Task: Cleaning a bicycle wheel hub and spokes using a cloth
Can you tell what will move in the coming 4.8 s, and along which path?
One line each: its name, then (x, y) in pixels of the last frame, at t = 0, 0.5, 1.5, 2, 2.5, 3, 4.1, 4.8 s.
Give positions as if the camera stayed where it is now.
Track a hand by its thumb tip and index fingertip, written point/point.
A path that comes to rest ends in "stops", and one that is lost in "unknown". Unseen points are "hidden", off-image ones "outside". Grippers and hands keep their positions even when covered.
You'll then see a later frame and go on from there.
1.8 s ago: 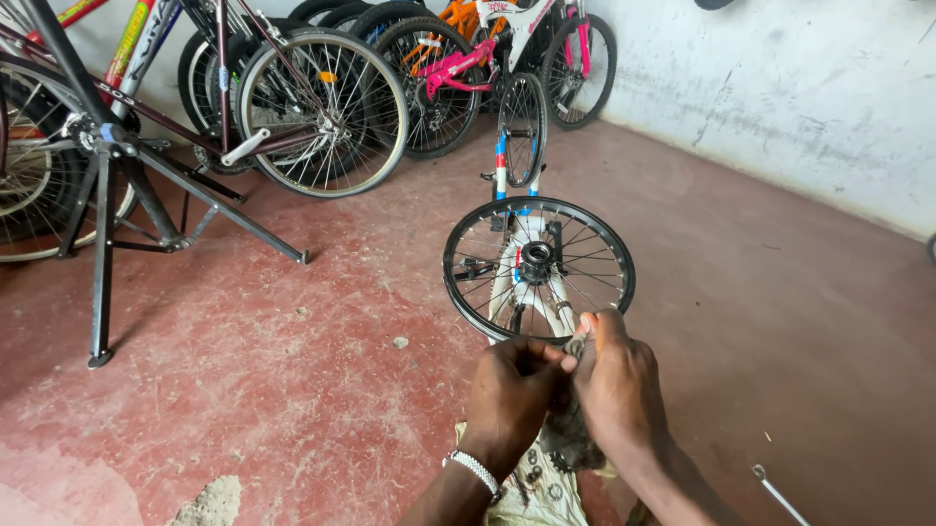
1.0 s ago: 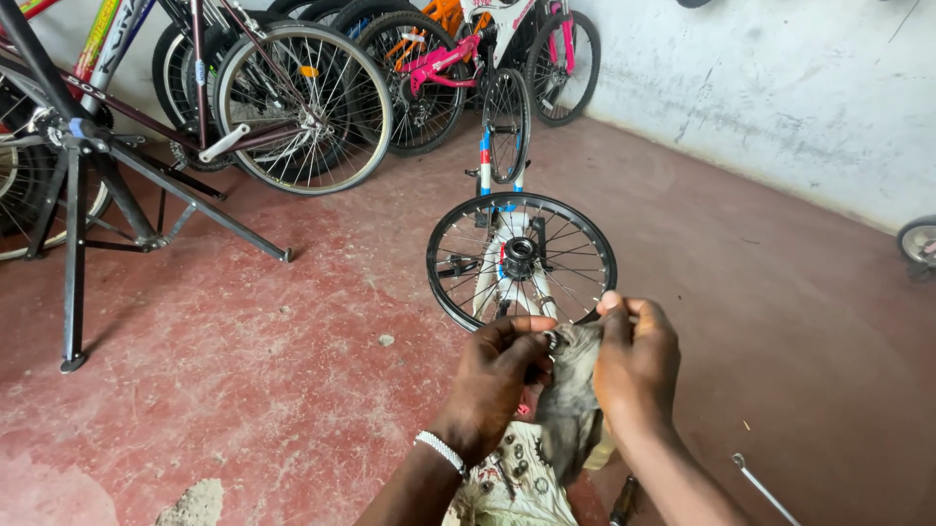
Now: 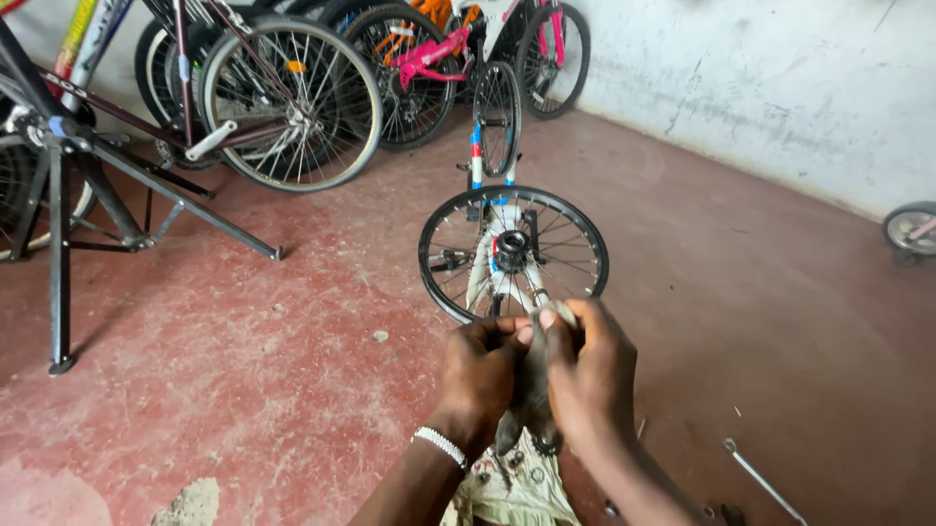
dirty grey cleaning rag: (531, 383) (558, 354) (543, 409) (518, 399) (527, 427) (511, 430) hidden hidden
left hand: (525, 333)/(532, 327) (545, 341)/(554, 334) (539, 341)/(534, 333) (517, 332)/(516, 338) (542, 341)/(534, 360) (508, 358)/(511, 369) (469, 425)/(456, 432) (488, 421)/(471, 439)
right hand: (550, 324)/(553, 315) (572, 314)/(583, 311) (552, 324)/(544, 337) (514, 343)/(522, 330) (532, 337)/(535, 354) (501, 362)/(498, 362) (557, 472)/(555, 466) (488, 438)/(500, 436)

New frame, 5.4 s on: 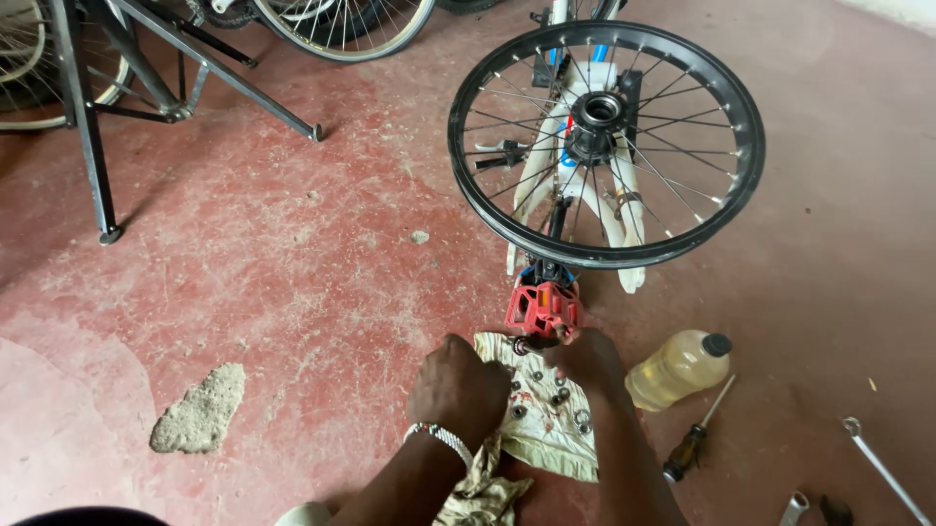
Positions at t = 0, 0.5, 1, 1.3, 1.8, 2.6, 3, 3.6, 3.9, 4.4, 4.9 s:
dirty grey cleaning rag: hidden (503, 396) (541, 411) (577, 468) (588, 486) (674, 380) (600, 349) (612, 367) (604, 378) (652, 443) (647, 352)
dark cylindrical metal hub part: hidden hidden (597, 358) (611, 363) (607, 350) (564, 330) hidden hidden hidden hidden hidden
left hand: (497, 372)/(468, 373) (493, 382)/(475, 394) (558, 365)/(556, 324) (593, 397)/(597, 363) (581, 368)/(581, 345) (516, 314)/(559, 345) (559, 354)/(597, 400) (551, 321)/(571, 342) (564, 326)/(581, 346) (661, 430)/(649, 369) (604, 355)/(610, 306)
right hand: (551, 359)/(557, 363) (583, 377)/(579, 378) (619, 381)/(605, 358) (625, 387)/(606, 371) (609, 388)/(591, 348) (708, 354)/(692, 379) (587, 370)/(619, 343) (618, 346)/(594, 278) (621, 324)/(600, 292) (696, 311)/(647, 321) (664, 314)/(643, 282)

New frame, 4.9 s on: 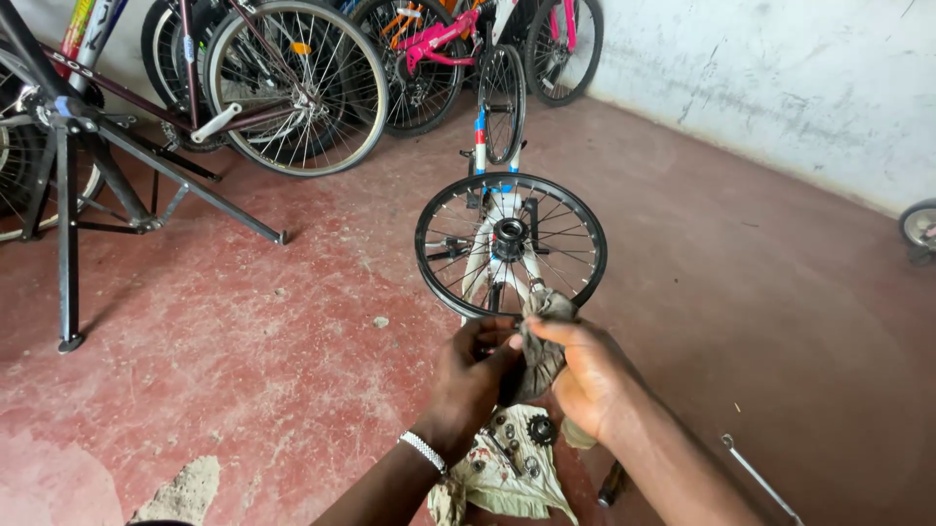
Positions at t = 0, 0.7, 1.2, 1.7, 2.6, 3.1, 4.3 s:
dirty grey cleaning rag: (538, 346) (524, 331) (504, 308) (501, 313) (512, 334) (540, 330) (568, 356)
dark cylindrical metal hub part: hidden hidden (500, 331) (498, 326) hidden hidden (479, 334)
left hand: (518, 344)/(519, 326) (513, 356)/(529, 357) (510, 348)/(501, 326) (504, 346)/(503, 335) (495, 341)/(493, 322) (475, 332)/(494, 326) (457, 318)/(466, 319)
right hand: (542, 327)/(533, 315) (529, 318)/(532, 303) (525, 325)/(513, 311) (522, 342)/(519, 327) (534, 318)/(531, 327) (567, 298)/(563, 312) (560, 301)/(561, 303)

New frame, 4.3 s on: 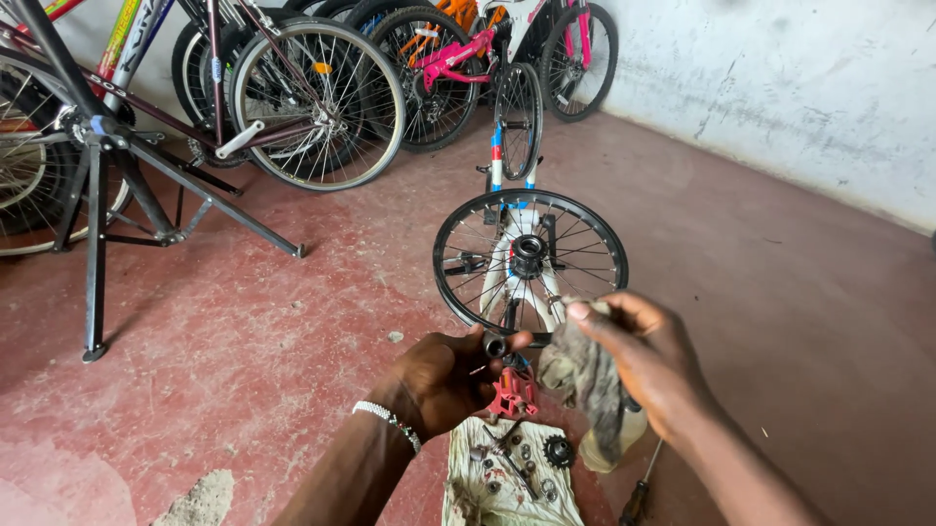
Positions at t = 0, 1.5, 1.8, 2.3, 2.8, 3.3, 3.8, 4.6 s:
dirty grey cleaning rag: (588, 373) (526, 405) (525, 407) (546, 439) (538, 402) (541, 396) (521, 388) (511, 418)
dark cylindrical metal hub part: (496, 348) (520, 334) (529, 334) (525, 328) (535, 318) (513, 330) (520, 310) (517, 326)
left hand: (473, 332)/(483, 333) (509, 315)/(513, 340) (518, 320)/(521, 341) (512, 310)/(518, 334) (517, 320)/(527, 310) (504, 313)/(510, 333) (511, 293)/(515, 318) (520, 282)/(534, 305)
right hand: (579, 316)/(580, 318) (538, 353)/(531, 337) (541, 349)/(546, 330) (538, 347)/(533, 330) (551, 340)/(558, 322) (535, 359)/(528, 329) (534, 338)/(538, 340) (520, 338)/(506, 349)

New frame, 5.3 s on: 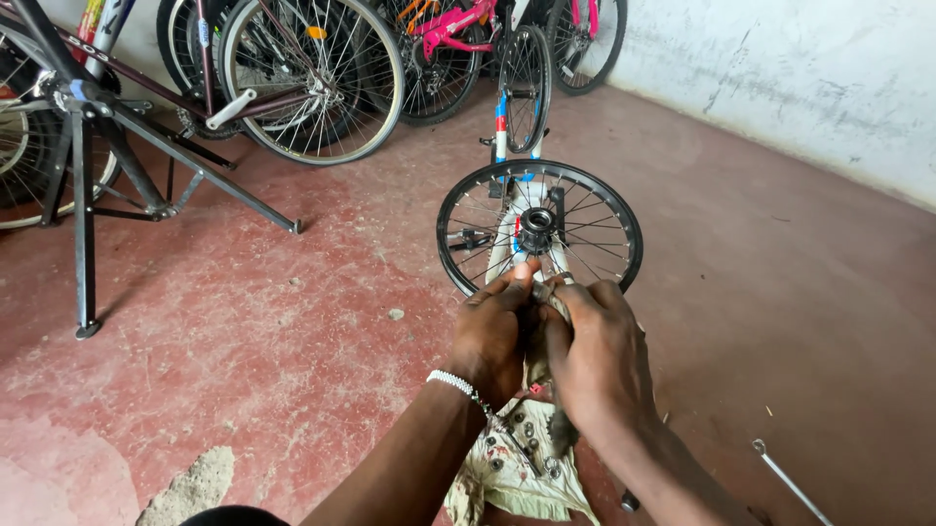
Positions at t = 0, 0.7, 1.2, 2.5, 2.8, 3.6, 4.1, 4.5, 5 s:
dirty grey cleaning rag: (550, 365) (541, 370) (530, 340) (536, 394) (553, 371) (540, 324) (547, 338) (537, 351) (534, 326)
left hand: (524, 270)/(539, 267) (515, 265)/(541, 274) (511, 285)/(529, 292) (526, 278)/(548, 293) (524, 286)/(536, 290) (525, 287)/(540, 303) (521, 298)/(540, 313) (523, 295)/(540, 312) (510, 291)/(531, 302)
right hand: (546, 314)/(555, 301) (554, 309)/(544, 305) (536, 345)/(538, 302) (550, 346)/(550, 332) (557, 321)/(559, 312) (542, 343)/(530, 333) (535, 353)/(551, 355) (549, 336)/(533, 346) (529, 340)/(546, 334)

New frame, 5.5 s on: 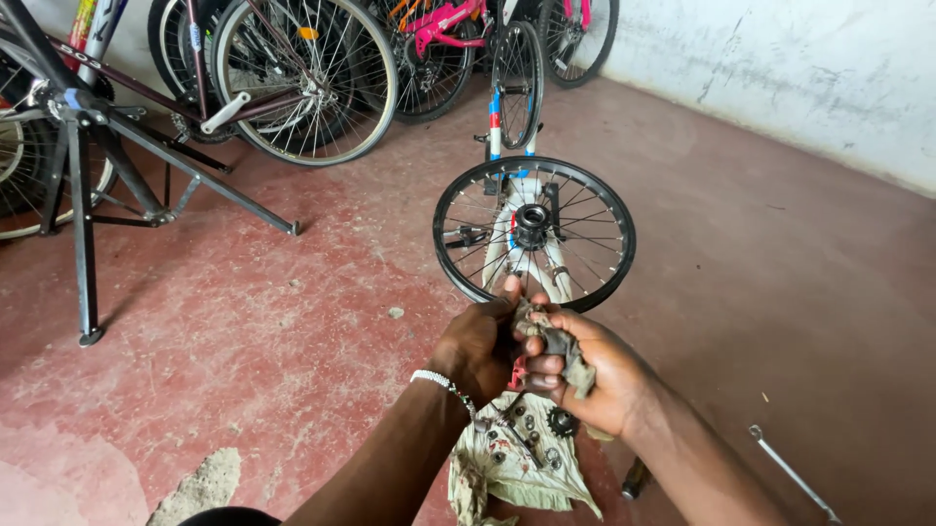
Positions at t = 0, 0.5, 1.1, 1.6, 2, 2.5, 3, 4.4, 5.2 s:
dirty grey cleaning rag: (559, 348) (523, 318) (522, 321) (539, 317) (545, 352) (539, 326) (548, 322) (583, 374) (614, 345)
left hand: (508, 282)/(533, 299) (517, 285)/(516, 308) (509, 288)/(518, 308) (518, 280)/(540, 299) (517, 286)/(548, 312) (526, 291)/(535, 303) (523, 286)/(529, 297) (499, 278)/(525, 279) (511, 282)/(539, 273)
right hand: (544, 321)/(538, 306) (525, 335)/(528, 334) (561, 347)/(541, 304) (545, 308)/(537, 334) (539, 330)/(532, 340) (543, 347)/(543, 337) (542, 336)/(565, 331) (569, 334)/(541, 337) (608, 299)/(594, 292)

